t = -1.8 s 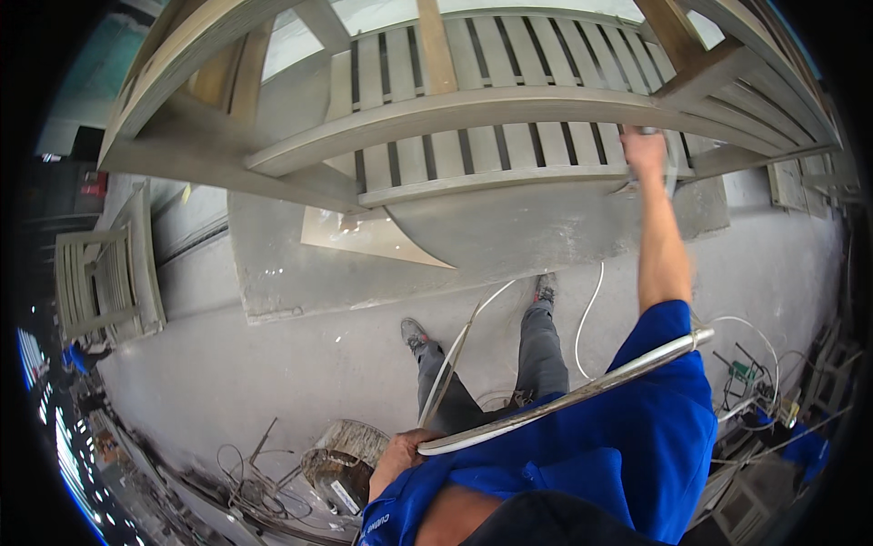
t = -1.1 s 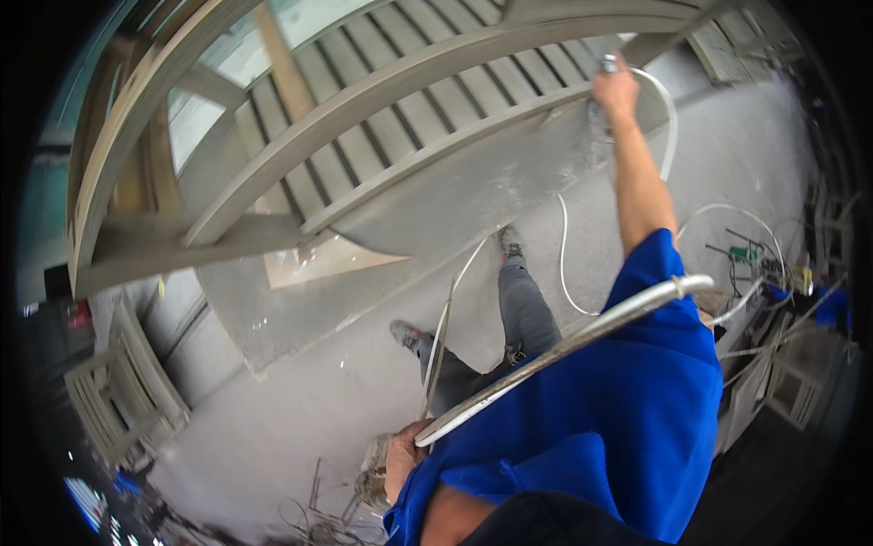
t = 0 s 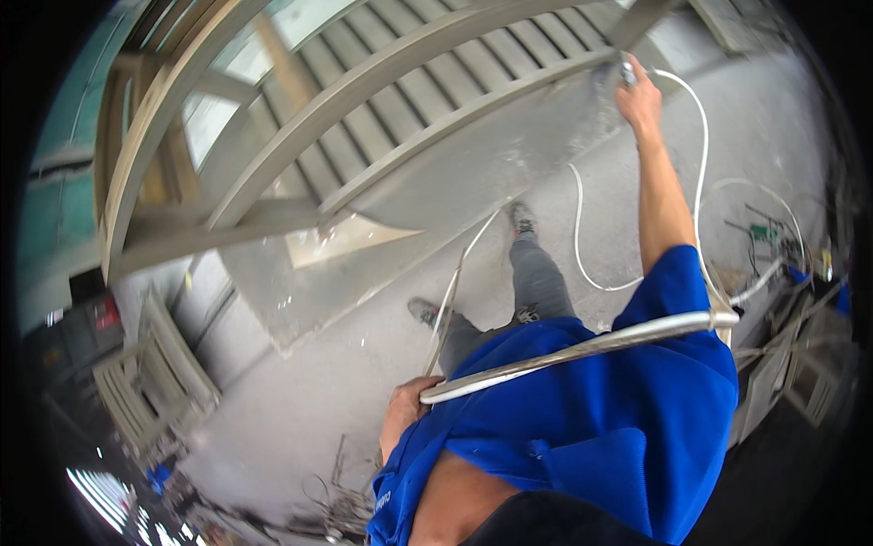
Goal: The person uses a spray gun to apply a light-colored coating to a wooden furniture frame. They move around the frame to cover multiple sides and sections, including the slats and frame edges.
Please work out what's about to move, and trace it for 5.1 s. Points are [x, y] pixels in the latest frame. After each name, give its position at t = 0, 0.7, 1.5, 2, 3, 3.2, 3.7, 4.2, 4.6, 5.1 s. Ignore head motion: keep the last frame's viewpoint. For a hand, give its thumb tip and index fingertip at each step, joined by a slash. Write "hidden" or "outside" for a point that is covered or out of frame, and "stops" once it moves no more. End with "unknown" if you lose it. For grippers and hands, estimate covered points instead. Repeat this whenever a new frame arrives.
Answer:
metal spray gun: [628, 72] [461, 217] [521, 142] [525, 168] [706, 134] [746, 136] [733, 132] [381, 290] [752, 126] hidden
white and grey spray hoses: [573, 355] [492, 380] [523, 369] [501, 349] [567, 281] [583, 298] [598, 326] [531, 364] [611, 349] [669, 330]
left hand: [442, 397]/[438, 381] [386, 414]/[387, 401] [415, 407]/[410, 393] [393, 391]/[390, 379] [460, 346]/[451, 331] [482, 344]/[473, 325] [471, 365]/[472, 338] [446, 408]/[449, 388] [476, 371]/[489, 351] [510, 340]/[525, 321]
right hand: [615, 82]/[621, 54] [454, 225]/[455, 196] [516, 154]/[515, 122] [515, 178]/[527, 152] [703, 128]/[701, 123] [743, 130]/[745, 119] [722, 137]/[736, 102] [387, 310]/[359, 260] [736, 126]/[756, 97] unknown

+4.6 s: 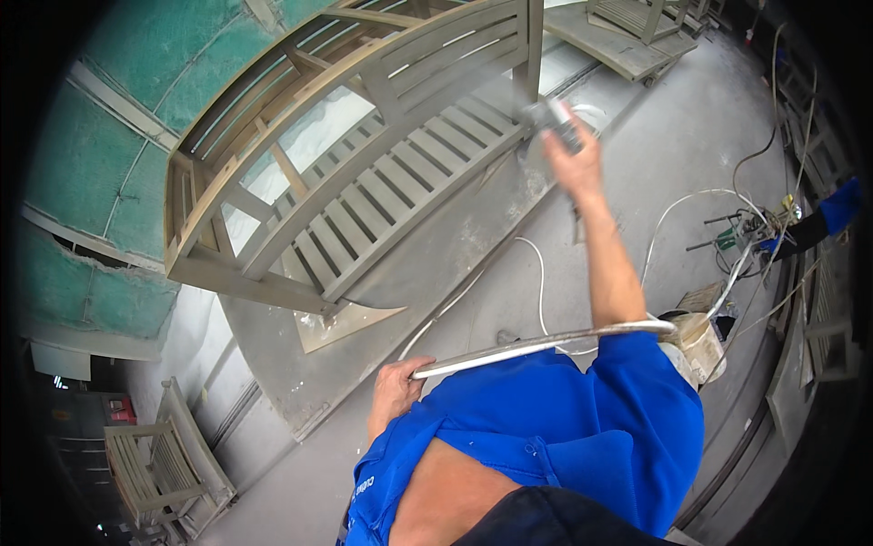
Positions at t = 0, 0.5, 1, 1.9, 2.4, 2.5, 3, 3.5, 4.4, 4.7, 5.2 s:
metal spray gun: [558, 124] [579, 37] [297, 178] [412, 259] [628, 288] [641, 321] [661, 307] [568, 267] [377, 338] [336, 383] [180, 387]
white and grey spray hoses: [539, 345] [580, 309] [503, 352] [481, 388] [529, 387] [527, 404] [542, 413] [482, 423] [337, 505] [329, 508] [303, 517]
left hand: [424, 377]/[431, 359] [442, 345]/[450, 328] [409, 422]/[408, 395] [413, 432]/[413, 427] [411, 405]/[401, 417] [408, 405]/[397, 415] [407, 387]/[395, 391] [398, 511]/[392, 515] outside outside [244, 524]/[246, 526]
right hand: [542, 133]/[553, 103] [566, 55]/[555, 39] [291, 206]/[278, 172] [403, 266]/[405, 264] [610, 285]/[611, 281] [623, 315]/[628, 309] [647, 304]/[664, 291] [555, 275]/[561, 255] [369, 349]/[374, 331] [343, 392]/[328, 374] [187, 385]/[159, 374]

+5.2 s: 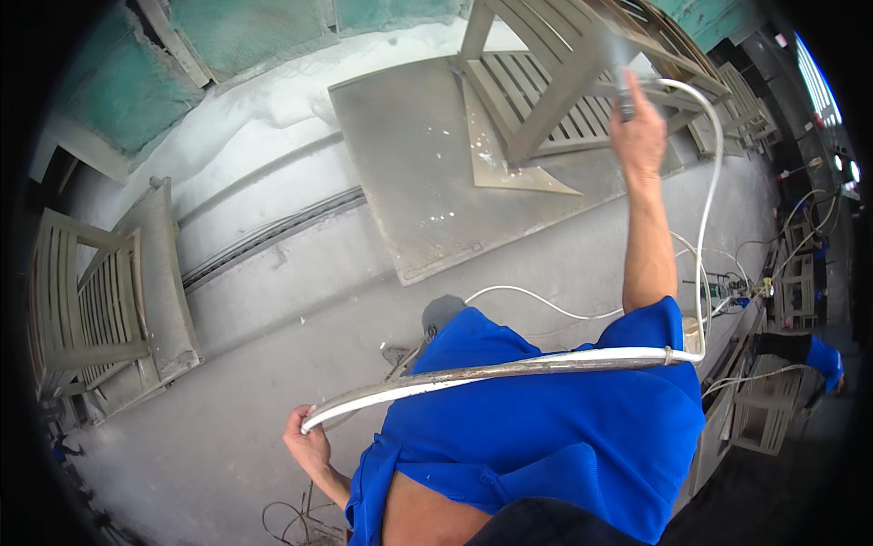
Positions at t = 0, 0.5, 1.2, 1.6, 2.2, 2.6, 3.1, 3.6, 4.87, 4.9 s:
metal spray gun: [623, 100] [576, 133] [494, 83] [480, 92] [382, 170] [162, 166] hidden hidden [137, 176] [141, 181]
white and grey spray hoses: [498, 370] [425, 341] [378, 237] [356, 231] [260, 303] [219, 309] [175, 210] [173, 213] [184, 232] [185, 234]
left hand: [312, 408]/[314, 412] [276, 368]/[277, 373] [263, 296]/[262, 303] [255, 294]/[253, 302] [226, 340]/[227, 330] [184, 376]/[192, 374] [174, 329]/[177, 325] [153, 316]/[170, 317] [175, 309]/[182, 314] [175, 310]/[183, 314]
right hand: [613, 105]/[623, 69] [562, 125]/[587, 115] [493, 75]/[496, 78] [470, 89]/[490, 90] [367, 171]/[375, 165] [164, 158]/[160, 164] unknown

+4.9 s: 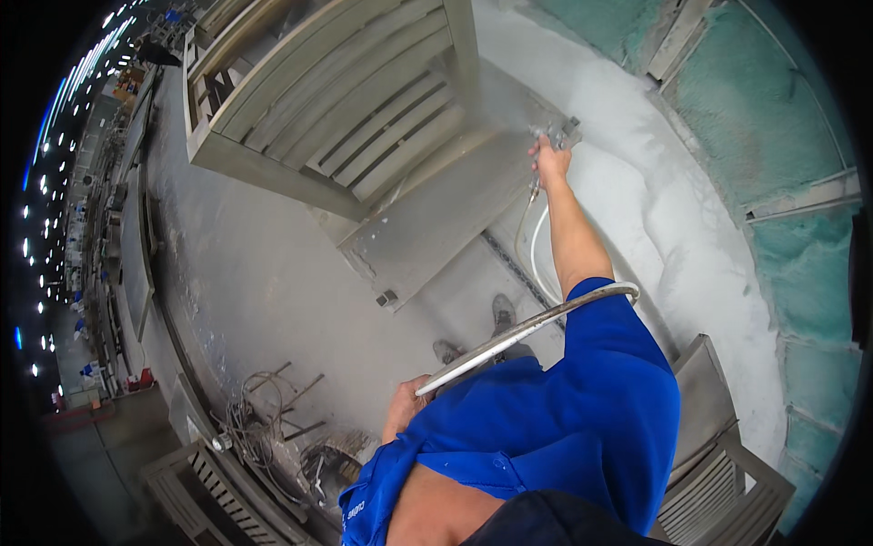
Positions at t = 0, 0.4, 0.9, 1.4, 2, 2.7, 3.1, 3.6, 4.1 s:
metal spray gun: [552, 138] [491, 154] [462, 153] [431, 178] [475, 212] [467, 249] [440, 293] [320, 301] [127, 381]
white and grey spray hoses: [525, 329] [503, 347] [507, 325] [528, 324] [542, 350] [434, 417] [349, 414] [309, 386] [216, 370]
left hand: [437, 383]/[436, 387] [431, 376]/[435, 383] [426, 378]/[428, 377] [428, 370]/[431, 365] [434, 376]/[433, 369] [360, 408]/[364, 409] [295, 384]/[297, 380] [257, 329]/[262, 329] [214, 296]/[219, 298]
right hand: [538, 137]/[541, 136] [479, 159]/[497, 142] [453, 155]/[453, 157] [430, 186]/[429, 163] [473, 218]/[463, 196] [460, 256]/[463, 235] [430, 287]/[432, 284] [326, 322]/[310, 290] [136, 369]/[121, 377]

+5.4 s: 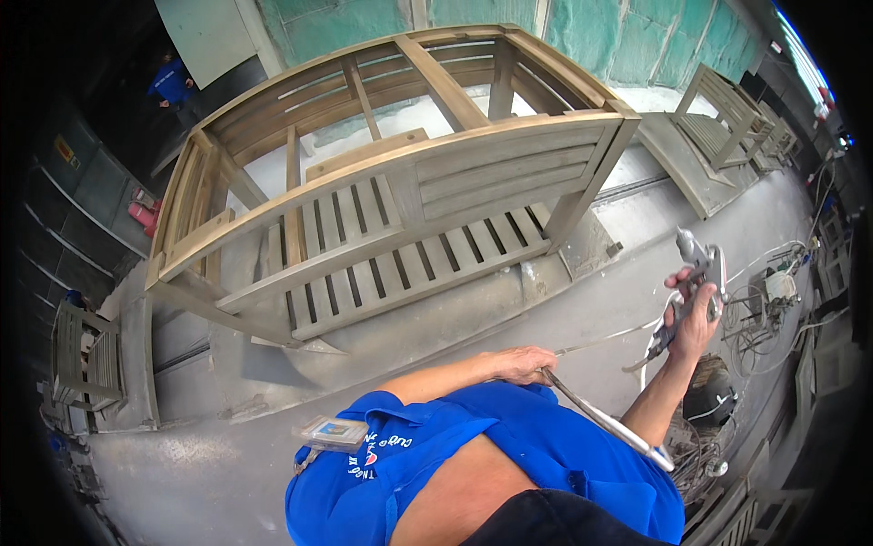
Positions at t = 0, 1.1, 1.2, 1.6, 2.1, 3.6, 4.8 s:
metal spray gun: [701, 273] [544, 12] [542, 10] [626, 36] [539, 11] [539, 22] [474, 27]
white and grey spray hoses: [607, 422] [651, 246] [653, 246] [668, 255] [637, 216] [679, 216] [663, 187]
left hand: [546, 384]/[546, 375] [593, 304]/[595, 293] [597, 305]/[598, 295] [610, 302]/[600, 296] [603, 295]/[598, 292] [625, 258]/[620, 250] [610, 274]/[605, 272]
right hand: [712, 282]/[699, 260] outside outside [621, 36]/[616, 43] [532, 17]/[523, 6] [538, 20]/[528, 10] [478, 36]/[460, 25]

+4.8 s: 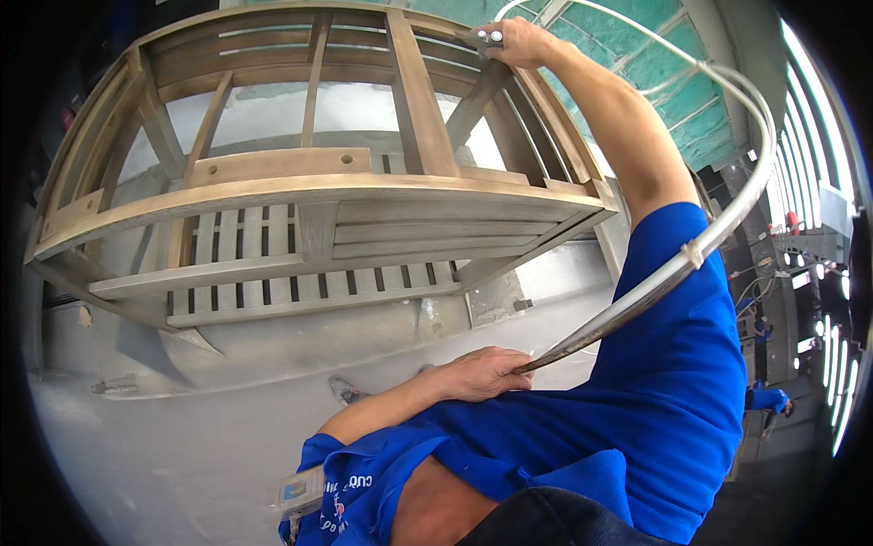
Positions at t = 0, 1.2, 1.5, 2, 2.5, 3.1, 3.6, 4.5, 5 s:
metal spray gun: [490, 38] [552, 13] [695, 119] [589, 61] outside [375, 11] [373, 40] outside [125, 41]
white and grey spray hoses: [621, 313] [628, 348] [630, 409] [601, 384] [555, 358] [534, 347] [530, 370] [517, 354] [458, 316]
left hand: [531, 385]/[525, 377] [520, 401]/[515, 390] [514, 416]/[512, 405] [495, 427]/[494, 418] [470, 410]/[469, 403] [448, 403]/[451, 396] [442, 407]/[446, 401] [427, 408]/[432, 403] [414, 397]/[423, 392]
right hand: [489, 50]/[474, 29] [557, 29]/[538, 6] [701, 141]/[683, 101] [587, 72]/[565, 48] outside [382, 26]/outside [381, 58]/[372, 33] outside unknown

